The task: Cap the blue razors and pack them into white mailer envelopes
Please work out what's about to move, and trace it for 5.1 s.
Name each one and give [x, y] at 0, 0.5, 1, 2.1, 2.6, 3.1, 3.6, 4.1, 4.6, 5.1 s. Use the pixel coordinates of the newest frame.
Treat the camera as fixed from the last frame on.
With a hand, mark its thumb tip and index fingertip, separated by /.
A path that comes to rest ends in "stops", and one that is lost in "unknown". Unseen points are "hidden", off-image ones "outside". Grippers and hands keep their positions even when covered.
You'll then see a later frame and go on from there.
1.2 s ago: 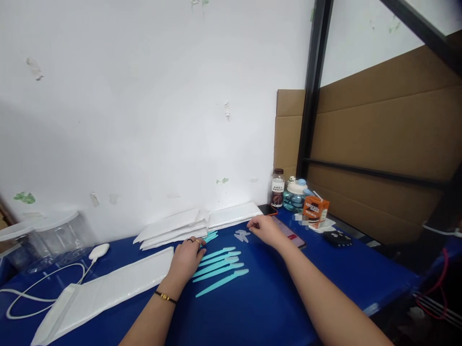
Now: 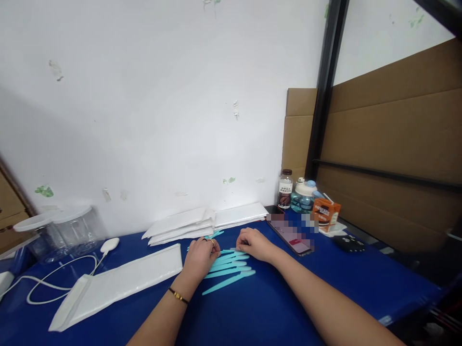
blue razor: hidden [205, 240] [219, 247] [226, 247] [226, 252] [222, 252] hidden hidden hidden hidden
blue razor: hidden hidden hidden hidden hidden [217, 244] [221, 248] [225, 251] [223, 247] hidden
blue razor: hidden hidden hidden hidden hidden hidden hidden hidden [216, 238] [223, 247]
clear razor cap: hidden [247, 241] [246, 240] [239, 242] [236, 249] [236, 245] hidden hidden hidden hidden
clear razor cap: hidden hidden hidden hidden hidden [249, 235] [242, 241] [237, 247] [238, 244] hidden
left hand: [217, 253]/[218, 254] [208, 246]/[205, 241] [208, 249]/[209, 254] [214, 249]/[217, 252] [219, 251]/[221, 255] [204, 248]/[205, 250] [208, 253]/[212, 252] [215, 254]/[218, 254] [203, 247]/[205, 246] [208, 251]/[210, 252]
right hand: [240, 247]/[239, 250] [253, 228]/[252, 232] [249, 241]/[248, 244] [246, 241]/[242, 244] [244, 245]/[239, 247] [253, 236]/[251, 236] [247, 244]/[245, 241] [241, 249]/[239, 245] [250, 236]/[246, 237] [247, 242]/[243, 243]

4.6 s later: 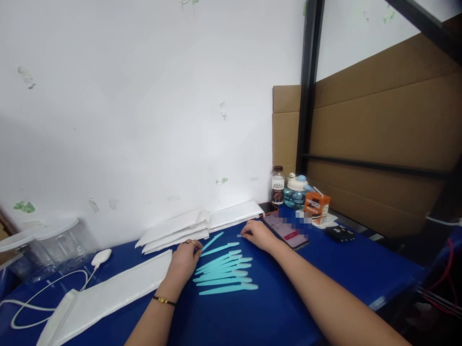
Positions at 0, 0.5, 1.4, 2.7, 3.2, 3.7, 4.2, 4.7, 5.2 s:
white mailer envelope: [110, 295] [110, 295] [110, 295] [117, 301] [166, 324] [176, 326] [182, 333] [186, 330] [190, 328]
bunch of blue razors: hidden hidden [225, 275] [238, 253] [256, 252] [277, 248] [245, 268] [246, 277] [231, 266]
blue razor: [212, 240] [219, 249] [221, 251] hidden hidden hidden hidden hidden hidden
left hand: [199, 251]/[201, 250] [204, 254]/[206, 255] [212, 253]/[211, 249] [191, 309]/[182, 281] outside/[166, 298] outside/[173, 284] outside/[203, 279] outside/[204, 288] [217, 328]/[214, 282]
right hand: [246, 235]/[242, 237] [243, 242]/[239, 243] [233, 249]/[230, 239] [257, 267]/[251, 263] [259, 266]/[263, 263] [265, 255]/[264, 250] [258, 275]/[250, 271] [259, 266]/[253, 264] [224, 281]/[220, 278]

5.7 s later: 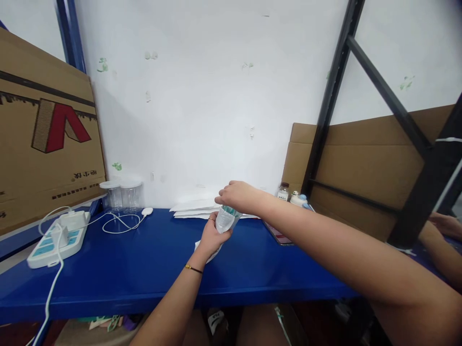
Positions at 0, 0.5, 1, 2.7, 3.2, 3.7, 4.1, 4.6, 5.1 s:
white mailer envelope: [220, 229] [223, 233] [241, 209] [251, 197] [245, 208] [250, 207] stops
white mailer envelope: [195, 205] [195, 205] [195, 205] [195, 205] [195, 205] [195, 199] [202, 225] [204, 217] [200, 218]
left hand: [232, 231]/[224, 216] [231, 224]/[233, 210] [231, 200]/[231, 200] [217, 261]/[215, 249] unknown
right hand: [230, 204]/[223, 206] [246, 199]/[241, 197] [254, 196]/[252, 197] [272, 190]/[270, 190] [246, 197]/[248, 194] [213, 196]/[211, 197] [227, 218]/[224, 218] [233, 230]/[228, 222] [230, 226]/[225, 226]

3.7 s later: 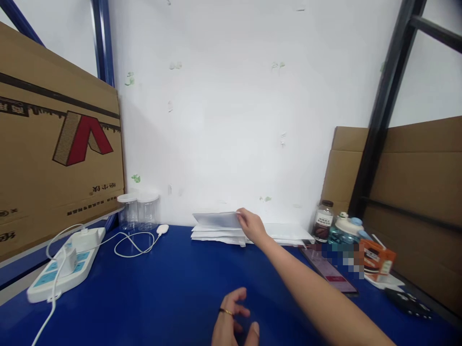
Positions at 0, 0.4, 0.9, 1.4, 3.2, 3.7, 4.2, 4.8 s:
white mailer envelope: [218, 220] [232, 262] [234, 248] [227, 247] [180, 248] stops
bunch of blue razors: hidden hidden hidden [263, 272] [250, 274] [264, 275] [269, 290] hidden
blue razor: hidden hidden hidden hidden hidden hidden [261, 274] [256, 253]
left hand: [252, 323]/[242, 291] [233, 260]/[228, 245] [224, 234]/[224, 229] [224, 233]/[221, 228] [185, 234]/[155, 226] [257, 280]/[247, 262] [265, 283]/[263, 275] [245, 252]/[246, 254]
right hand: [239, 216]/[237, 217] [263, 251]/[257, 249] [269, 267]/[262, 253] [264, 260]/[257, 258] [263, 269]/[260, 254] [280, 308]/[267, 262] [280, 274]/[269, 257] [269, 259]/[265, 249]

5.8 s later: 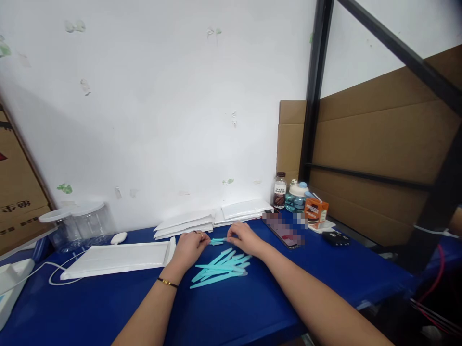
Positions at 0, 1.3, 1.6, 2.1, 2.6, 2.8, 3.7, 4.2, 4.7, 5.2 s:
blue razor: [214, 240] [205, 239] hidden hidden hidden hidden hidden hidden hidden hidden
blue razor: hidden hidden [219, 255] [216, 255] [206, 239] [204, 239] hidden hidden hidden hidden
blue razor: hidden hidden hidden hidden [226, 268] [226, 268] [206, 243] hidden hidden hidden
blue razor: hidden hidden hidden hidden [230, 272] [230, 272] [230, 272] [226, 258] [205, 241] hidden
left hand: [207, 241]/[208, 244] [207, 243]/[206, 240] [218, 259]/[215, 257] [217, 258]/[215, 257] [200, 241]/[201, 240] [204, 241]/[205, 237] [199, 241]/[200, 240] [220, 262]/[219, 260] [198, 243]/[199, 242] [224, 280]/[220, 273]
right hand: [229, 239]/[231, 239] [233, 248]/[234, 244] [230, 258]/[231, 253] [229, 251]/[228, 252] [240, 234]/[241, 234] [238, 252]/[240, 248] [244, 237]/[244, 236] [242, 261]/[240, 260] [245, 237]/[245, 238] [240, 279]/[239, 272]

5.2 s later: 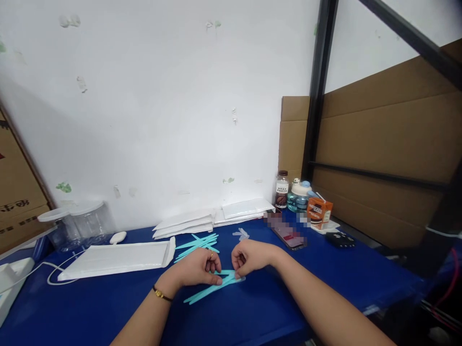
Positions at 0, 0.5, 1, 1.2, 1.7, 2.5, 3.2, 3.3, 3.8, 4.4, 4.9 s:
blue razor: [225, 273] [223, 254] [204, 241] hidden hidden hidden hidden hidden hidden hidden hidden
blue razor: hidden [227, 270] [227, 270] [223, 268] [216, 242] hidden hidden hidden hidden hidden hidden
blue razor: hidden [219, 276] [219, 276] [219, 276] [219, 276] [222, 260] [214, 245] [215, 245] [220, 247] [222, 300] [222, 300]
clear razor cap: hidden hidden hidden hidden hidden hidden hidden [238, 241] [231, 245] [241, 281] [241, 281]
left hand: [223, 282]/[219, 274] [220, 256]/[216, 258] [203, 243]/[203, 239] [215, 256]/[214, 254] [204, 244]/[205, 248] [216, 260]/[212, 262] [213, 248]/[210, 251] [213, 248]/[210, 251] [214, 251]/[212, 253] [206, 251]/[206, 245] [201, 246]/[202, 246]
right hand: [239, 281]/[239, 274] [234, 258]/[236, 254] [242, 251]/[243, 245] [245, 270]/[242, 265] [242, 244]/[240, 245] [239, 263]/[238, 261] [248, 247]/[246, 247] [243, 243]/[242, 244] [233, 246]/[233, 247] [242, 247]/[242, 249] [253, 246]/[255, 245]

